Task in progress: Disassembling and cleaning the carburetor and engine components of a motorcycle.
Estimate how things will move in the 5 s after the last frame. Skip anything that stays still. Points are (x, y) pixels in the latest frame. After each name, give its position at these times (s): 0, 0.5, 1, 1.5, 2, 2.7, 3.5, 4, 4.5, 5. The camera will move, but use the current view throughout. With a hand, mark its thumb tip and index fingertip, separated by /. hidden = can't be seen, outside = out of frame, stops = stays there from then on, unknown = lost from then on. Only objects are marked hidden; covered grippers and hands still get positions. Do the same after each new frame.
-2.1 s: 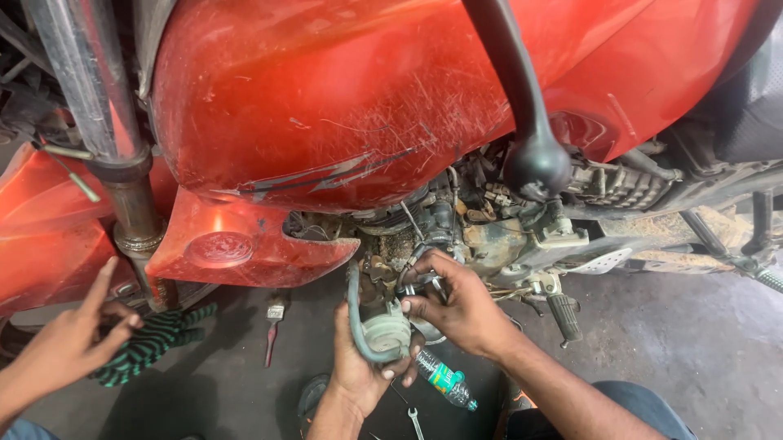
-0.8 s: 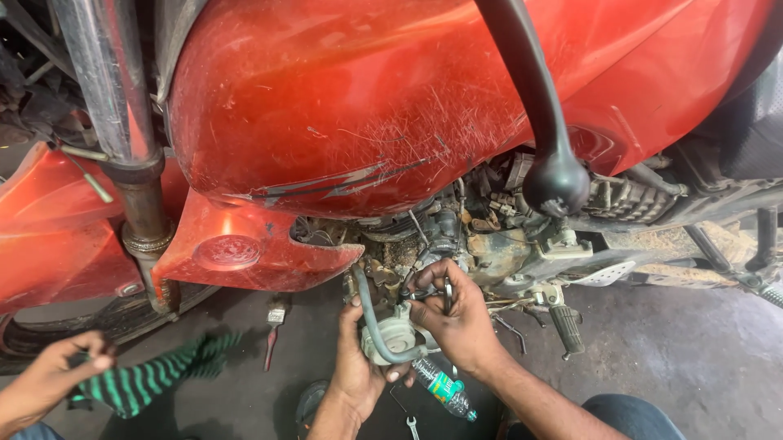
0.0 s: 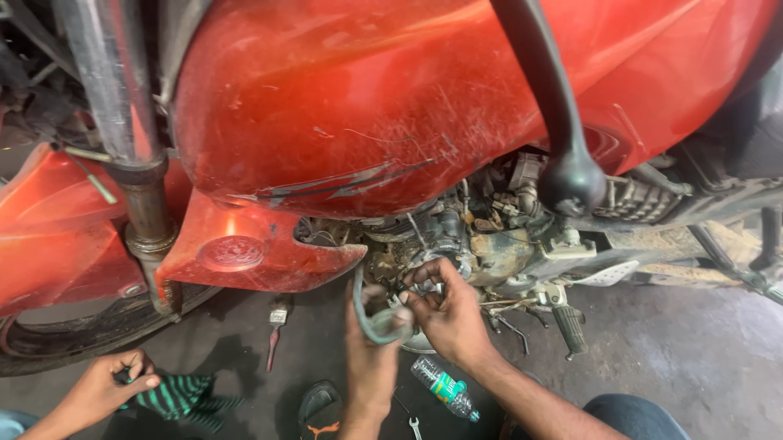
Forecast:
metal carburetor with grey hose: (391, 318) (385, 318) (404, 308) (422, 300) (420, 294) (426, 287) stops
steel open-ended wrench: (440, 291) (435, 299) (464, 344) (454, 351) (448, 351) (464, 349) stops
left hand: (398, 312)/(375, 287) (397, 307)/(380, 294) (394, 318)/(389, 296) (409, 318)/(383, 284) (407, 310)/(401, 294) (413, 304)/(400, 282) (416, 303)/(402, 290) (410, 299)/(405, 296) (410, 302)/(379, 283) (412, 310)/(385, 292)
right hand: (406, 296)/(415, 282) (411, 302)/(410, 288) (440, 266)/(432, 277) (431, 268)/(422, 284) (426, 268)/(428, 263) (423, 272)/(434, 247) (429, 267)/(453, 244) (426, 269)/(448, 248) (431, 261)/(458, 252) (431, 264)/(458, 254)

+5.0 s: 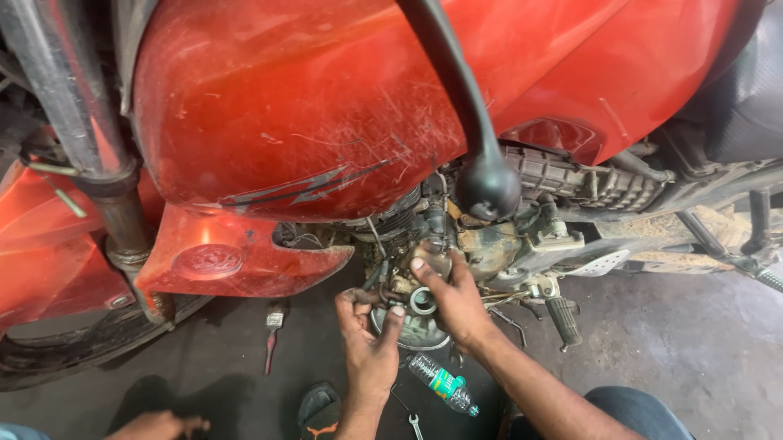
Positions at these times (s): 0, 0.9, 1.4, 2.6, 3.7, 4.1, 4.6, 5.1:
left hand: (401, 310)/(373, 293) (392, 300)/(372, 290) (397, 300)/(391, 294) (406, 306)/(403, 291) (402, 299)/(392, 296) (401, 296)/(399, 295) (407, 307)/(385, 289) (408, 310)/(353, 265)
right hand: (418, 263)/(448, 252) (403, 270)/(431, 242) (405, 267)/(429, 246) (422, 254)/(446, 243) (413, 261)/(440, 243) (419, 256)/(446, 245) (425, 250)/(423, 253) (424, 255)/(443, 248)

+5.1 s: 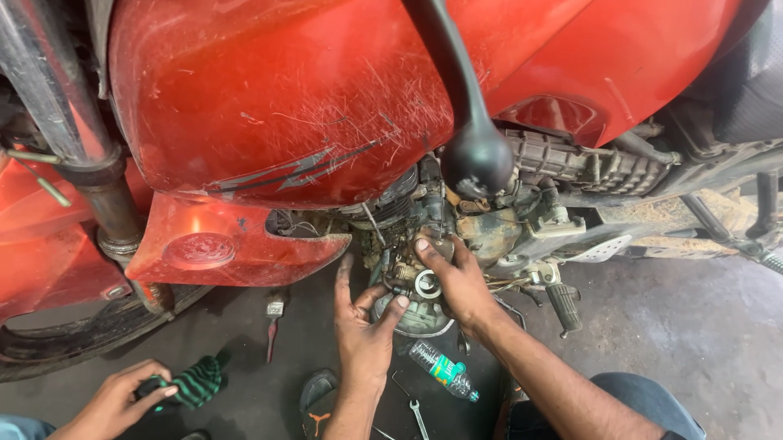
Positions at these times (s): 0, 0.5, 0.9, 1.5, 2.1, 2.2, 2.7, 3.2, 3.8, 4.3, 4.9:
left hand: (407, 301)/(351, 256) (402, 297)/(373, 279) (400, 289)/(375, 276) (397, 295)/(374, 271) (405, 300)/(371, 265) (407, 301)/(381, 270) (407, 302)/(399, 287) (408, 302)/(408, 292) (405, 299)/(402, 289) (406, 297)/(397, 283) (399, 294)/(395, 288)
right hand: (422, 245)/(442, 238) (415, 251)/(439, 241) (414, 252)/(447, 238) (416, 253)/(452, 237) (419, 249)/(443, 238) (421, 250)/(444, 240) (420, 250)/(451, 241) (419, 249)/(443, 241) (416, 252)/(450, 237) stops

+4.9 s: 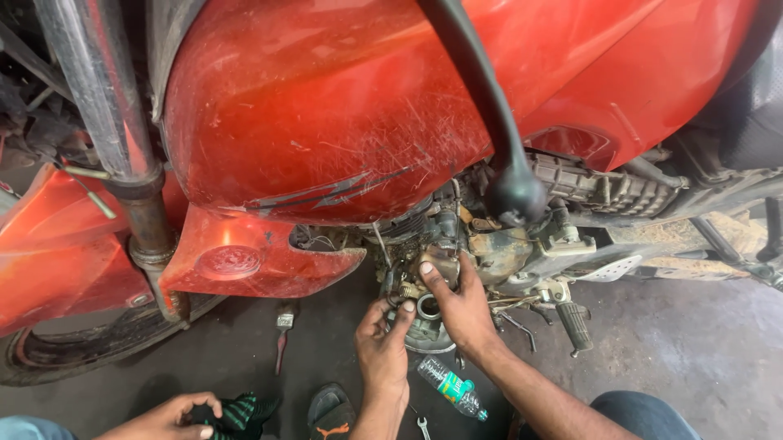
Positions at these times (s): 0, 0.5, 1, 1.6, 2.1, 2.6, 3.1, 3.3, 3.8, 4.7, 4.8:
steel open-ended wrench: (460, 356) (457, 357) (450, 358) (456, 356) (467, 352) (470, 350) (467, 350) (468, 346) (473, 346) (466, 343) (463, 344)
left hand: (410, 306)/(406, 300) (414, 309)/(412, 297) (407, 307)/(405, 301) (413, 303)/(408, 307) (417, 309)/(397, 306) (423, 312)/(398, 297) (419, 310)/(395, 293) (423, 310)/(396, 284) (421, 310)/(402, 287) (422, 311)/(412, 302) (417, 310)/(411, 301)
right hand: (425, 266)/(445, 251) (432, 266)/(455, 256) (428, 270)/(457, 259) (433, 266)/(456, 254) (437, 261)/(455, 253) (434, 260)/(456, 249) (434, 260)/(454, 250) (438, 263)/(447, 245) (438, 268)/(452, 242) (444, 259)/(441, 247) (439, 262)/(440, 248)

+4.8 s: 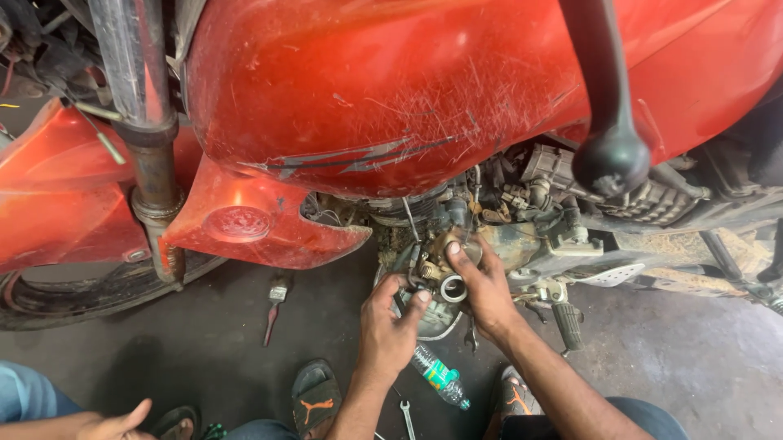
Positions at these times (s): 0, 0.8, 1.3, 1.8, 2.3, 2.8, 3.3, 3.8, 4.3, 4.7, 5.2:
metal carburetor with grey hose: (443, 276) (448, 275) (432, 284) (406, 290) (395, 303) (433, 270) (405, 305) (407, 318) (408, 325) (411, 315) (404, 303)
steel open-ended wrench: (471, 331) (469, 334) (470, 347) hidden hidden hidden hidden hidden (467, 362) (470, 350) (473, 336)
left hand: (430, 293)/(423, 284) (435, 294)/(431, 284) (414, 286)/(407, 278) (370, 276)/(380, 267) (372, 283)/(386, 277) (393, 250)/(398, 247) (382, 283)/(386, 279) (382, 288)/(392, 281) (372, 290)/(400, 289) (385, 285)/(394, 283) (381, 282)/(376, 260)
right hand: (455, 247)/(454, 233) (466, 241)/(464, 236) (451, 261)/(454, 249) (414, 313)/(438, 270) (422, 313)/(431, 271) (447, 280)/(462, 249) (430, 315)/(428, 290) (432, 284)/(431, 289) (436, 293)/(428, 291) (439, 289)/(436, 278) (421, 274)/(424, 284)

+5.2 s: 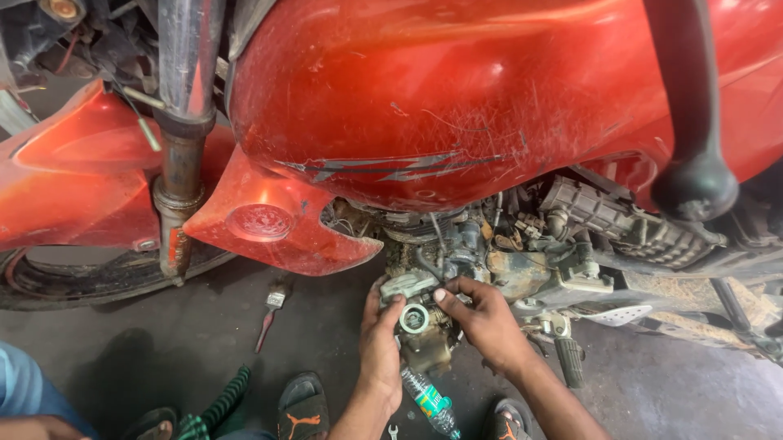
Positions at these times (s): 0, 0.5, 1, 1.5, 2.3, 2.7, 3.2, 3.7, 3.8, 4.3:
metal carburetor with grey hose: (418, 321) (421, 314) (411, 312) (409, 311) (414, 308) (409, 306) (404, 302) (380, 299) stops
steel open-ended wrench: (486, 363) (470, 362) (465, 365) (462, 362) (463, 363) (454, 356) hidden hidden hidden hidden
left hand: (398, 298)/(393, 275) (413, 298)/(392, 256) (399, 293)/(383, 257) (398, 295)/(380, 253) (398, 283)/(385, 262) (393, 280)/(380, 260) (398, 282)/(374, 258) (383, 288)/(343, 251) (378, 288)/(343, 252) (375, 284)/(347, 254)
right hand: (439, 294)/(440, 305) (437, 296)/(435, 301) (429, 302)/(428, 302) (423, 295)/(422, 301) (428, 289)/(439, 301) (421, 292)/(424, 293) (443, 297)/(446, 286) (405, 311)/(396, 289) (400, 310)/(392, 291) (403, 308)/(400, 291)

